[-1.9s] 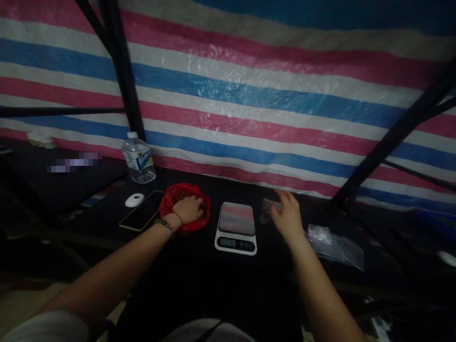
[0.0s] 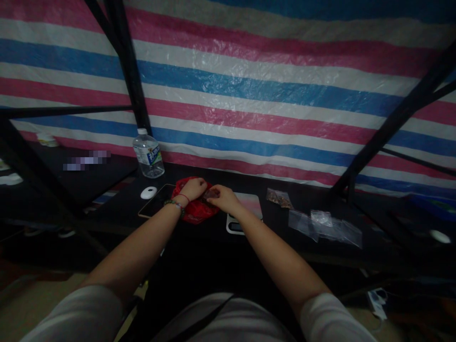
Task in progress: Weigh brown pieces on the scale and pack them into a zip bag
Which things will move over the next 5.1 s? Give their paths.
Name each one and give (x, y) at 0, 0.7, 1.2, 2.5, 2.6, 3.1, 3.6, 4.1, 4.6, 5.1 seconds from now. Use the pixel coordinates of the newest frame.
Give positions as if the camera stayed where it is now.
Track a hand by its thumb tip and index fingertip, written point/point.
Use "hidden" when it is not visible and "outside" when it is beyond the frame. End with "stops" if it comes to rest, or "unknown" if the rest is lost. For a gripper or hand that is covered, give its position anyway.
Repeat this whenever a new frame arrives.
small clear plastic cup: (212, 195) (203, 191) (203, 191) (204, 189) (204, 189) (204, 189) (203, 189) (204, 189) (206, 189) (208, 189)
handful of brown pieces: hidden (191, 181) hidden (200, 183) (201, 183) (202, 185) (203, 187) (204, 188) (206, 188) (208, 187)
left hand: (206, 185)/(205, 187) (185, 172)/(188, 175) unknown
right hand: (208, 200)/(209, 193) (195, 195)/(199, 190) (196, 195)/(199, 190) (198, 193)/(202, 187) (198, 194)/(202, 188) (196, 195)/(199, 191) (197, 194)/(200, 188) (199, 194)/(202, 187) (198, 195)/(199, 189) (202, 193)/(205, 185)

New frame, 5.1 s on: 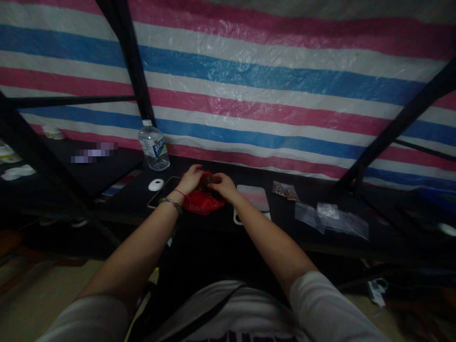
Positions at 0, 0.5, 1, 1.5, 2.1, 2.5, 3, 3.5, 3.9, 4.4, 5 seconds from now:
small clear plastic cup: (214, 181) (250, 182) (261, 192) stops
handful of brown pieces: (214, 180) (250, 180) (261, 190) stops
left hand: (203, 172)/(204, 168) (208, 196)/(210, 193) (215, 201)/(214, 191) (215, 196)/(217, 195) (214, 196)/(217, 194) (209, 194)/(213, 192) (210, 200)/(214, 195) (211, 194)/(214, 194) (213, 193)/(215, 192) (228, 187)/(229, 184) (262, 188)/(264, 190)
right hand: (208, 185)/(211, 178) (245, 185)/(248, 179) (260, 193)/(265, 184) (282, 196)/(279, 195) (278, 199)/(275, 196) stops

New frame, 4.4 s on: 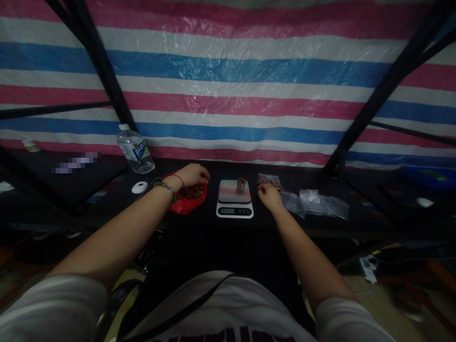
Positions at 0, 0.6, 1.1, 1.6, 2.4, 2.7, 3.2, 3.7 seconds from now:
left hand: (208, 182)/(210, 180) (242, 181)/(246, 182) (242, 183)/(245, 183) (240, 178)/(245, 180) (244, 180)/(249, 180) (243, 179)/(246, 179) (232, 192)/(231, 194) (242, 178)/(242, 179)

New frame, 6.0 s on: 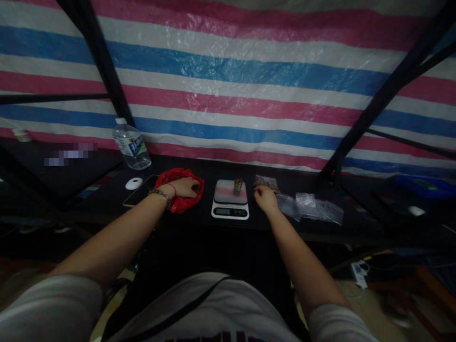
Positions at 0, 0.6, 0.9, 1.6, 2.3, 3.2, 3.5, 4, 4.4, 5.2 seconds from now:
clear zip bag: (288, 206) (288, 206) (288, 206) (288, 206) (288, 206) (288, 206) (288, 206) (283, 203) (282, 196) (219, 196)
small bunch of brown pieces: hidden hidden (190, 183) (228, 187) stops
left hand: (197, 196)/(202, 188) (195, 192)/(200, 191) (192, 188)/(196, 186) (228, 194)/(233, 186) (218, 178)/(222, 175) (204, 190)/(200, 193) (199, 183)/(196, 185) (206, 188)/(204, 192) (207, 199)/(207, 200) (217, 211)/(219, 212)
right hand: (257, 192)/(253, 190) (256, 192)/(253, 190) (256, 192)/(253, 190) (256, 192)/(253, 190) (257, 192)/(253, 190) (261, 188)/(259, 186) (275, 207)/(275, 193) (284, 211)/(286, 195) (288, 197)/(287, 197) (228, 191)/(228, 194)

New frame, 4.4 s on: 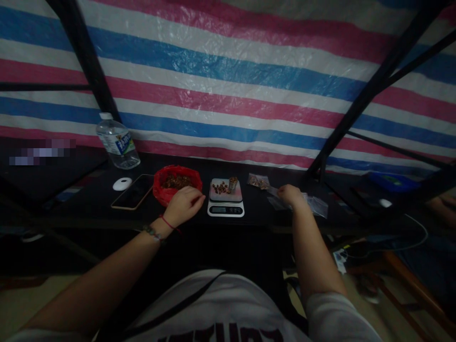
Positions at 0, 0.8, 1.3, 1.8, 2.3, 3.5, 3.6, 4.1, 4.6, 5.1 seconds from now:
small clear plastic cup: (232, 185) (232, 185) (232, 185) (232, 185) (232, 185) (234, 185) (235, 186) (231, 183) (226, 189) (222, 192)
clear zip bag: (275, 194) (218, 195) (208, 203) (211, 205) (209, 200) (205, 190) (203, 188) (215, 190) (211, 192) (211, 195)
handful of brown pieces: (233, 183) (233, 183) (233, 183) (233, 183) (233, 183) (233, 183) (235, 184) (230, 180) (223, 188) (214, 194)
left hand: (204, 198)/(204, 199) (215, 210)/(216, 210) (212, 203)/(209, 210) (213, 208)/(210, 216) (209, 206)/(208, 214) (216, 191)/(211, 184) (213, 190)/(209, 184) (225, 196)/(220, 186) (221, 199)/(217, 187) (222, 202)/(217, 190)
right hand: (280, 194)/(279, 194) (225, 190)/(225, 193) (207, 210)/(206, 196) (211, 204)/(207, 204) (218, 206)/(208, 203) (235, 187)/(241, 176) (232, 188)/(236, 179) (230, 187)/(231, 178) (223, 195)/(222, 186) (222, 198)/(217, 187)

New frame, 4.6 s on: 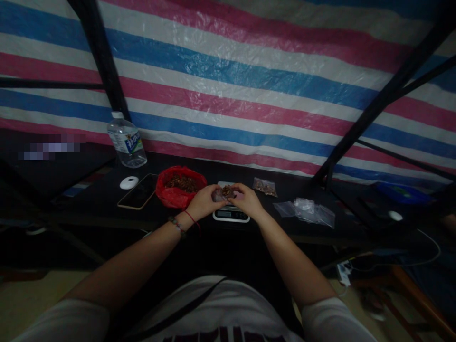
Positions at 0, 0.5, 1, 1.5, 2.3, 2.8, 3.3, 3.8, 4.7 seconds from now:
small clear plastic cup: (232, 193) (228, 195) (230, 191) (250, 187) hidden hidden hidden hidden hidden
clear zip bag: (219, 196) (218, 198) (218, 196) (214, 193) (213, 193) (212, 195) (214, 196) (218, 197) (210, 192)
handful of brown pieces: (229, 192) (221, 197) hidden hidden hidden hidden hidden hidden hidden
small bunch of brown pieces: (227, 191) (227, 191) (227, 191) (227, 191) (226, 193) (225, 194) (224, 191) (225, 188) (207, 185)
left hand: (228, 203)/(223, 190) (228, 206)/(224, 193) (229, 203)/(224, 192) (224, 198)/(219, 191) (216, 199)/(217, 193) (216, 200)/(217, 194) (217, 201)/(218, 195) (219, 202)/(222, 195) (222, 195)/(214, 189)
right hand: (229, 199)/(229, 190) (229, 202)/(224, 190) (232, 197)/(230, 179) (249, 195)/(246, 184) unknown

